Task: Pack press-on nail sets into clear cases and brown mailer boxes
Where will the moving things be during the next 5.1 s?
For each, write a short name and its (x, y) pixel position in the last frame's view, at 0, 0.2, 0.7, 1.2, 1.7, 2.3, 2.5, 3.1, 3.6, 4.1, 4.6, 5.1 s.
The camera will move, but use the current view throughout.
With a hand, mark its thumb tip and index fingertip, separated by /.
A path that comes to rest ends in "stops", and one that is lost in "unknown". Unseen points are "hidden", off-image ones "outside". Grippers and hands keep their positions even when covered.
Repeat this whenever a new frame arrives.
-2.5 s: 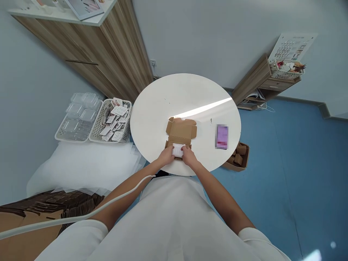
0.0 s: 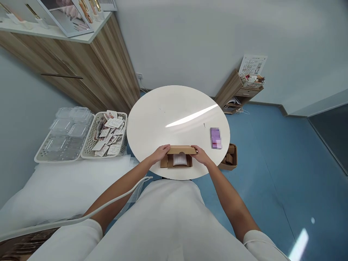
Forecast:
left hand: (171, 146)/(172, 147) (166, 146)/(169, 145) (167, 163)/(162, 155) (166, 159)/(164, 148) (166, 156)/(168, 148) (168, 157)/(169, 147) (169, 158)/(169, 148) (173, 174)/(172, 151) (170, 164)/(167, 153) (171, 160)/(169, 148) (173, 153)/(171, 155) (173, 153)/(170, 148)
right hand: (191, 155)/(190, 146) (192, 152)/(190, 145) (193, 150)/(190, 145) (193, 150)/(190, 145) (192, 154)/(190, 148) (193, 162)/(190, 150) (192, 163)/(191, 151) (189, 175)/(188, 163) (188, 165)/(192, 156) (191, 162)/(193, 152) (194, 151)/(190, 153) (197, 149)/(197, 152)

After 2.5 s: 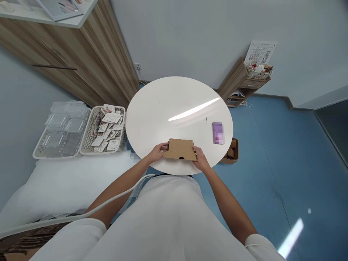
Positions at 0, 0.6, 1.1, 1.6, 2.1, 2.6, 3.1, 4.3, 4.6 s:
brown cardboard mailer box: (180, 150) (180, 156) (179, 155) (180, 149) (182, 147) (183, 146) (183, 145) (181, 144) (180, 143)
left hand: (169, 154)/(170, 144) (174, 170)/(173, 147) (171, 160)/(168, 149) (172, 157)/(170, 144) (174, 149)/(172, 151) (173, 149)/(171, 144) (171, 144)/(170, 147) (171, 147)/(170, 140) (168, 150)/(170, 144)
right hand: (193, 159)/(192, 147) (190, 171)/(189, 159) (189, 161)/(193, 152) (192, 158)/(195, 148) (196, 147)/(192, 149) (199, 145)/(198, 148) (199, 145)/(198, 149) (195, 149)/(195, 143) (195, 153)/(193, 147)

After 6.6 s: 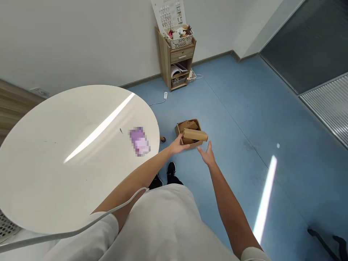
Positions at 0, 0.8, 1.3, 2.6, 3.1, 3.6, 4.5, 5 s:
brown cardboard mailer box: (195, 136) (186, 136) stops
left hand: (189, 146)/(185, 135) (89, 204)/(91, 193) outside outside outside outside outside outside/(22, 250)
right hand: (199, 148)/(209, 141) (122, 180)/(124, 171) outside/(40, 255) outside outside outside outside outside

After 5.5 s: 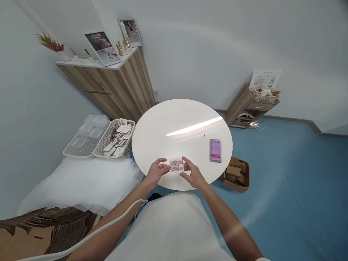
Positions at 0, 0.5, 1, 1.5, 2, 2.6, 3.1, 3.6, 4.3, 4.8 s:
card of pink press-on nails: (177, 165) (181, 162) (174, 162) (174, 163) (172, 163) (150, 156) (146, 157) (145, 157) (140, 149) (139, 149)
left hand: (170, 166)/(166, 161) (175, 170)/(174, 162) (168, 163)/(170, 160) (166, 158)/(167, 154) (169, 172)/(172, 155) (148, 162)/(148, 149) (144, 162)/(145, 153) (142, 162)/(143, 155) (137, 157)/(138, 149) (135, 156)/(135, 149)
right hand: (181, 175)/(182, 157) (186, 171)/(187, 156) (180, 165)/(183, 154) (180, 160)/(179, 157) (178, 158)/(175, 158) (155, 163)/(155, 151) (149, 162)/(150, 152) (147, 163)/(153, 152) (142, 158)/(146, 149) (142, 158)/(146, 148)

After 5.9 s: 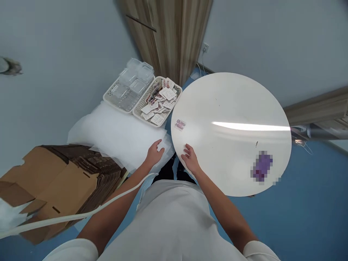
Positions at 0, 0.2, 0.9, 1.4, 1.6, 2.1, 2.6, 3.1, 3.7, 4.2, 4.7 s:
clear hinged plastic case: hidden hidden hidden hidden hidden (119, 93) (113, 94) (120, 132) (184, 184) (221, 195) (228, 183)
left hand: (164, 148)/(161, 139) (157, 160)/(155, 152) (124, 166)/(129, 154) (107, 120)/(107, 113) (109, 105)/(108, 101) (118, 96)/(116, 91) (109, 98)/(108, 95) (111, 135)/(117, 130) (177, 184)/(184, 173) (223, 193)/(227, 181) (224, 188)/(219, 172)
right hand: (183, 154)/(186, 144) (185, 165)/(186, 155) (144, 163)/(147, 154) (129, 121)/(131, 116) (121, 104)/(125, 100) (117, 92)/(122, 89) (113, 97)/(117, 93) (123, 139)/(133, 133) (190, 191)/(196, 174) (229, 196)/(228, 189) (235, 190)/(240, 179)

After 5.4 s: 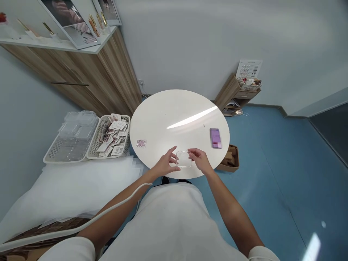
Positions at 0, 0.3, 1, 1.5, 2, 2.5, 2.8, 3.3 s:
clear hinged plastic case: (183, 159) (183, 158) (186, 146) (189, 144) (191, 144) (188, 145) (186, 145) (184, 146)
left hand: (180, 171)/(177, 148) (179, 169)/(179, 148) (184, 155)/(181, 139) (188, 153)/(184, 138) (187, 160)/(185, 144) (186, 161)/(183, 144) (183, 159)/(180, 144) (182, 157)/(180, 147)
right hand: (189, 153)/(187, 151) (188, 152)/(187, 149) (190, 155)/(190, 143) (193, 153)/(193, 142) (197, 141)/(194, 142) (194, 157)/(196, 144) (192, 159)/(193, 145) (188, 156)/(189, 146)

